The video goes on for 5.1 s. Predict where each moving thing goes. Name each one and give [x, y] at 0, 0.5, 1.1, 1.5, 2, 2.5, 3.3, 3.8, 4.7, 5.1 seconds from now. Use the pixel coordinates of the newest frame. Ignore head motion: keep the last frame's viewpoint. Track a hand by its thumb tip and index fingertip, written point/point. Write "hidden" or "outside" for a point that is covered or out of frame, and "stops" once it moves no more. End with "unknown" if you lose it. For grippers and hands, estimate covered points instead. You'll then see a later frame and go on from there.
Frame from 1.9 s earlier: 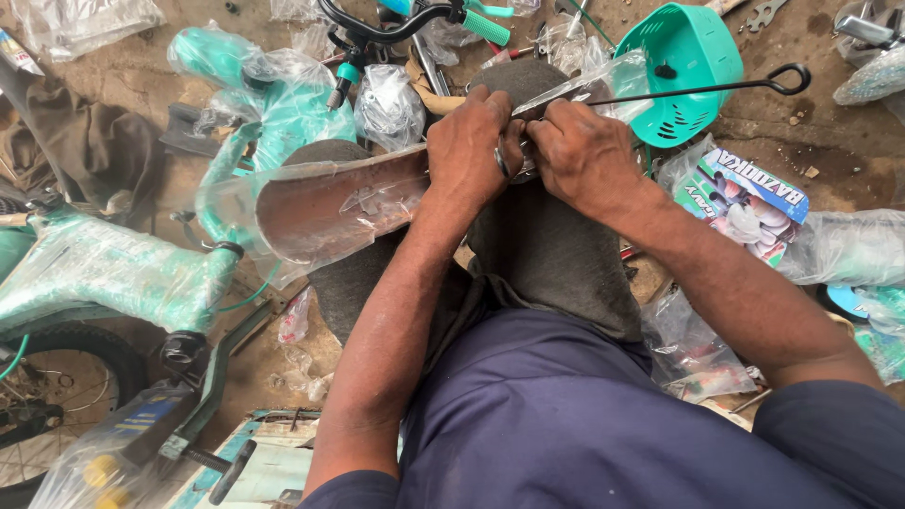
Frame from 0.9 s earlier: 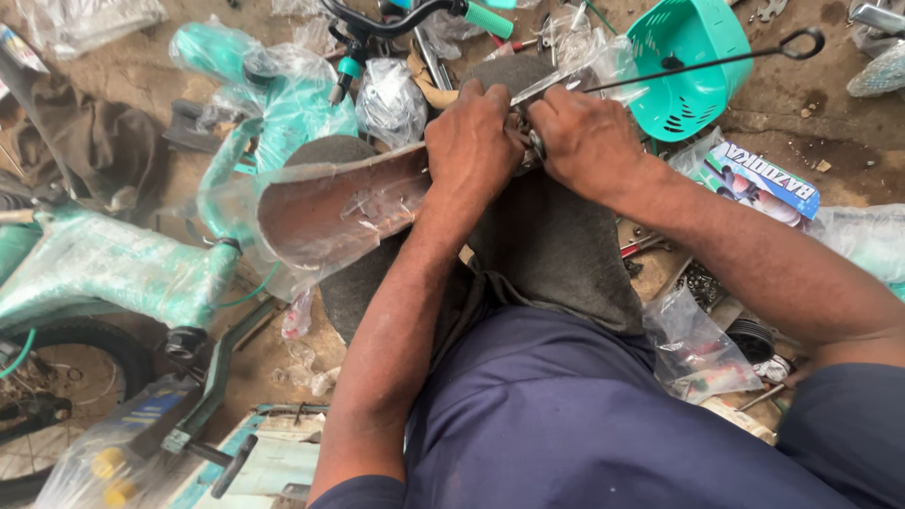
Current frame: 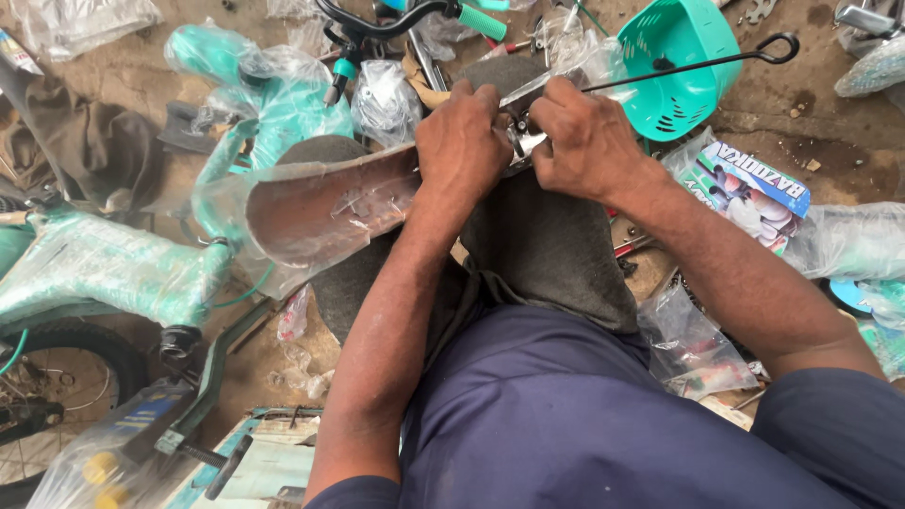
plastic-wrapped teal mudguard with wire stays: [417, 173] [419, 174] [423, 172] [424, 177] [425, 171] [440, 170] [381, 142] [366, 132] [443, 81] [440, 78]
left hand: [503, 115]/[492, 107] [507, 120]/[492, 111] [496, 131]/[488, 97] [492, 125]/[488, 99] [493, 129]/[492, 98] [512, 132]/[511, 107] [488, 31]/[477, 16] outside [428, 83]/[413, 59] [412, 95]/[409, 60]
right hand: [546, 137]/[545, 126] [539, 132]/[533, 115] [534, 125]/[540, 113] [536, 125]/[547, 117] [540, 127]/[545, 112] [557, 133]/[564, 126] [577, 80]/[597, 57] [543, 136]/[604, 32] [478, 123]/[480, 54] [473, 142]/[479, 91]

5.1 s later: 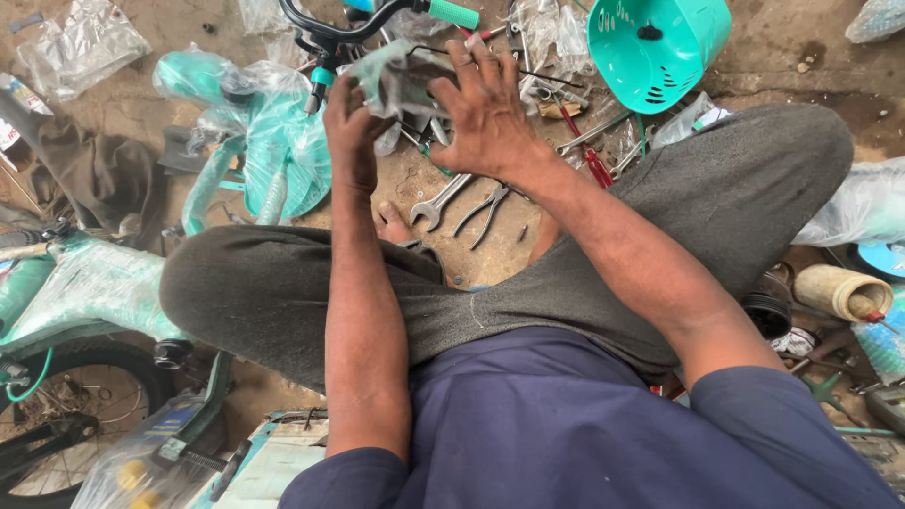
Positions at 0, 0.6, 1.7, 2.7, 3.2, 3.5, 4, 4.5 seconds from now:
plastic-wrapped teal mudguard with wire stays: [403, 85] [427, 93] [439, 103] [437, 104] [444, 105] [450, 98] stops
metal pliers: [485, 212] [485, 212] [580, 123] [475, 117] [480, 123] stops
left hand: [375, 106]/[370, 71] [390, 77]/[384, 64] [414, 95]/[412, 84] [425, 106]/[423, 86] [426, 107]/[429, 95] [432, 101]/[433, 93] [438, 99]/[442, 83] [438, 103]/[440, 92]
right hand: [448, 143]/[446, 91] [480, 242]/[471, 231] [563, 130]/[542, 147] [502, 146]/[487, 102] [492, 147]/[498, 105] [490, 152]/[498, 115] [494, 155]/[496, 129] [488, 156]/[491, 126]

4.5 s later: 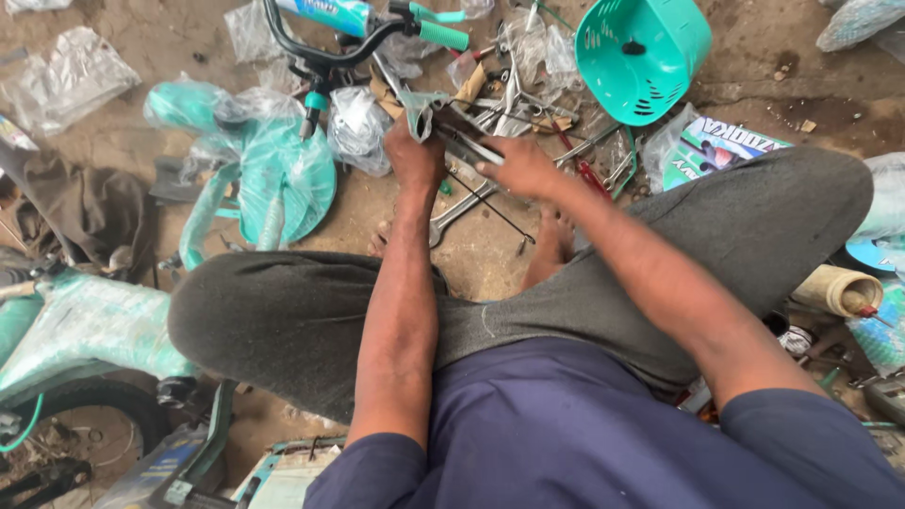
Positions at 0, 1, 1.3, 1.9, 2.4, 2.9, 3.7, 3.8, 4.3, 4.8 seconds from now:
plastic-wrapped teal mudguard with wire stays: [441, 120] [445, 118] [446, 121] [451, 121] [453, 121] [455, 127] [456, 121] [456, 125] [464, 114] [455, 85]
metal pliers: [471, 144] [478, 136] [477, 144] [481, 147] [483, 146] [486, 144] [490, 154] [489, 152] [558, 62] hidden
left hand: [429, 123]/[431, 113] [435, 130]/[438, 111] [435, 123]/[436, 111] [437, 128]/[440, 115] [442, 132]/[441, 117] [446, 131]/[449, 113] [454, 140]/[450, 126] [453, 140]/[448, 127] [443, 104]/[447, 81] [439, 144]/[402, 120]
right hand: [481, 172]/[483, 143] [511, 161]/[499, 128] [501, 175]/[496, 145] [491, 172]/[491, 144] [491, 174]/[495, 151] [518, 163]/[498, 120] [506, 187]/[495, 159] [502, 187]/[496, 156] [572, 60]/[556, 58] [506, 118]/[494, 102]

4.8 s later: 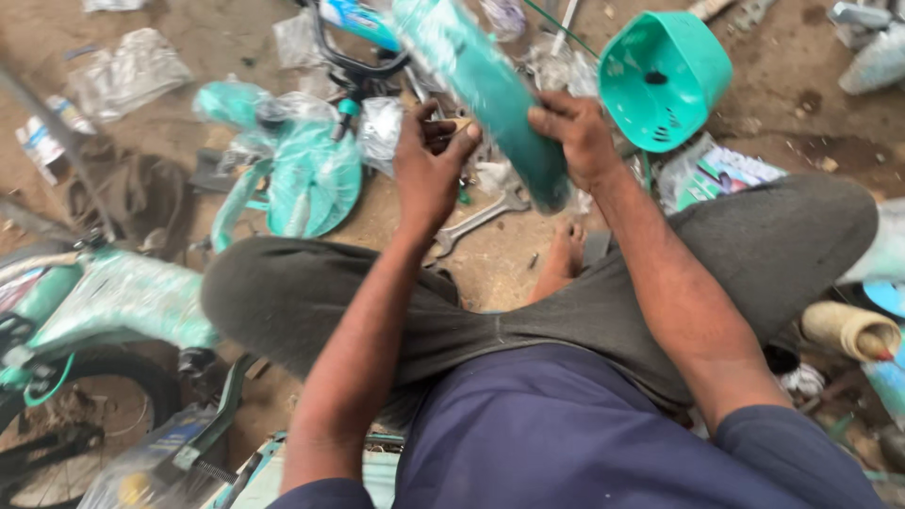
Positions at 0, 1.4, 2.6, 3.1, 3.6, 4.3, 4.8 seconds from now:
plastic-wrapped teal mudguard with wire stays: [488, 88] [325, 79] [439, 53] [460, 56] [490, 71] [523, 86] [510, 79]
green-handled screwdriver: hidden [484, 168] [531, 201] [531, 208] [523, 185] stops
red-handled screwdriver: [610, 182] [610, 182] [610, 182] [610, 182] [610, 182] [594, 199] [592, 209]
left hand: [467, 139]/[435, 116] [294, 33]/[288, 28] [405, 8]/[447, 21] [426, 7]/[469, 21] [450, 19]/[492, 27] [506, 35]/[517, 24] [483, 32]/[509, 22]
right hand: [533, 122]/[523, 108] [515, 183]/[503, 174] [556, 215]/[543, 205] [555, 223]/[539, 219] [707, 132]/[714, 118] [599, 200]/[601, 188] [640, 206]/[651, 188]

